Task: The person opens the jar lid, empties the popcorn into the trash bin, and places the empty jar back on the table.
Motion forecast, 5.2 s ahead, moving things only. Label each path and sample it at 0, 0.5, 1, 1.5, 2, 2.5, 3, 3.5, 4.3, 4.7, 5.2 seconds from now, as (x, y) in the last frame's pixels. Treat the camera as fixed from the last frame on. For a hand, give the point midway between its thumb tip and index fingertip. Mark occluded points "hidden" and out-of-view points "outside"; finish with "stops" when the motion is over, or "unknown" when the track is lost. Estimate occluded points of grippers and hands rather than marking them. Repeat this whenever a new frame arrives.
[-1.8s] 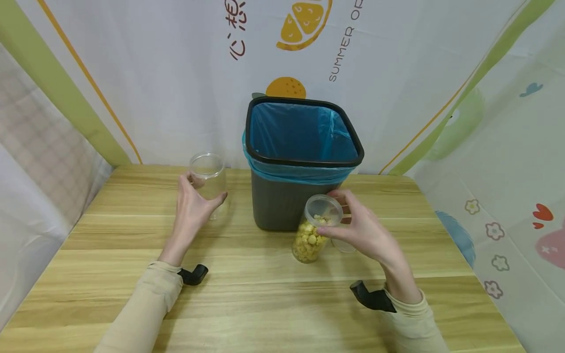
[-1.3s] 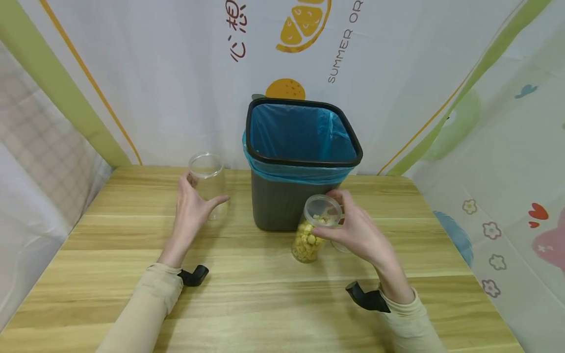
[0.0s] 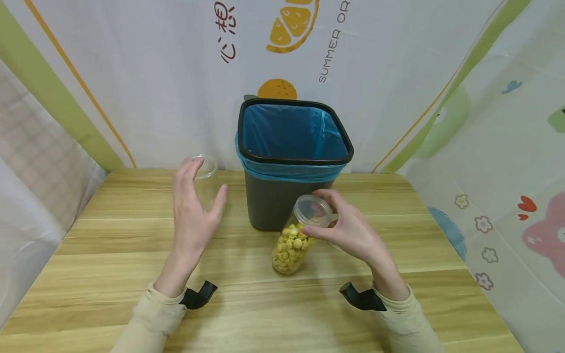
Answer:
clear plastic popcorn jar: (296, 240) (288, 242) (281, 240) (279, 234) (278, 233) (275, 226) (269, 224) stops
clear round jar lid: (313, 210) (308, 211) (306, 210) stops
left hand: (209, 173) (237, 195) (269, 214) (281, 229) (280, 227) stops
right hand: (304, 211) (297, 212) (294, 211) (294, 208) (293, 209) (296, 200) (297, 205) (296, 208) (296, 206) (297, 205) (295, 211)

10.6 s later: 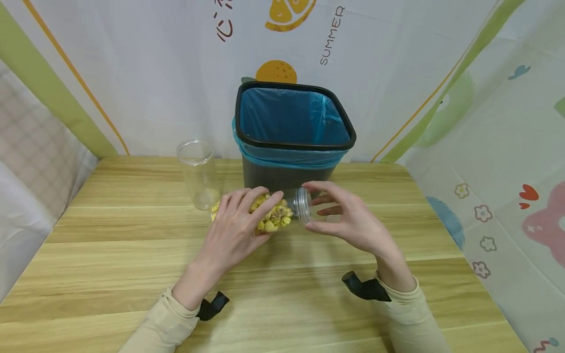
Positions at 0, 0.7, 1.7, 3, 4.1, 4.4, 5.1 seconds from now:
clear round jar lid: (304, 206) (309, 205) (321, 206) (305, 229) (301, 242) stops
right hand: (301, 207) (305, 207) (319, 201) (300, 228) (296, 240) (297, 243) (299, 245)

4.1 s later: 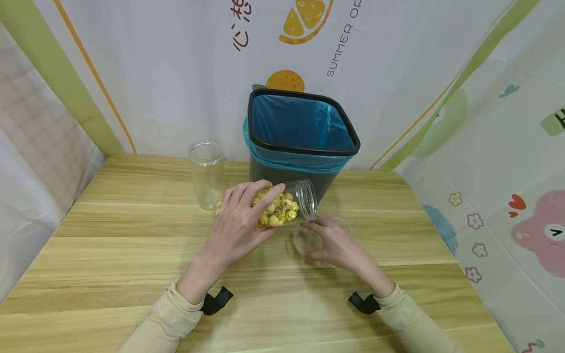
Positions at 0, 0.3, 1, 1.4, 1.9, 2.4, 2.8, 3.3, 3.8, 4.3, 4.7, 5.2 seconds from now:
clear plastic popcorn jar: (268, 207) (269, 206) (268, 206) (267, 206) (267, 204) (266, 203) (264, 201) (258, 196) (256, 195) stops
left hand: (278, 211) (278, 210) (278, 209) (277, 209) (276, 207) (273, 205) (270, 203) (263, 198) (261, 196) stops
right hand: (300, 241) (300, 243) (302, 245) (301, 246) (302, 231) (318, 205) (330, 186) (340, 167) (346, 154) (349, 144) stops

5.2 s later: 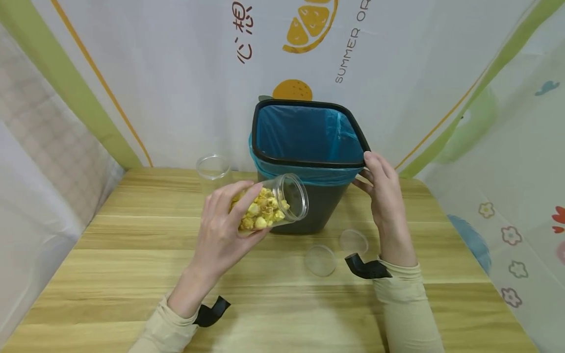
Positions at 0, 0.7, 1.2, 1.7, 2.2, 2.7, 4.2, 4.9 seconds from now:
clear plastic popcorn jar: (255, 208) (249, 203) (243, 190) (243, 161) (250, 130) (253, 113) (257, 102) (260, 93)
left hand: (261, 209) (254, 204) (247, 192) (248, 163) (255, 133) (263, 116) (273, 113) (273, 109)

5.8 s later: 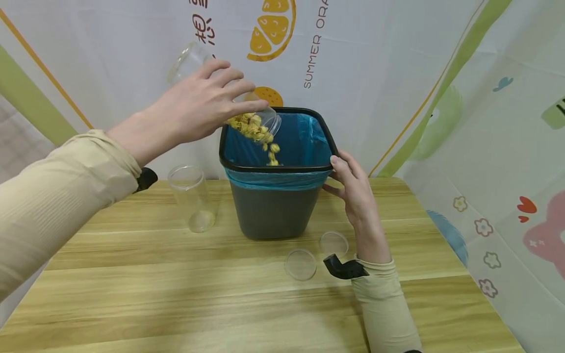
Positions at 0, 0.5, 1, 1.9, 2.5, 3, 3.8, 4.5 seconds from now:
clear plastic popcorn jar: (225, 95) (228, 93) (235, 91) (253, 85) (262, 87) (257, 87) (235, 78) (200, 97)
left hand: (245, 104) (246, 100) (248, 107) (262, 102) (265, 108) (263, 108) (247, 92) (221, 101)

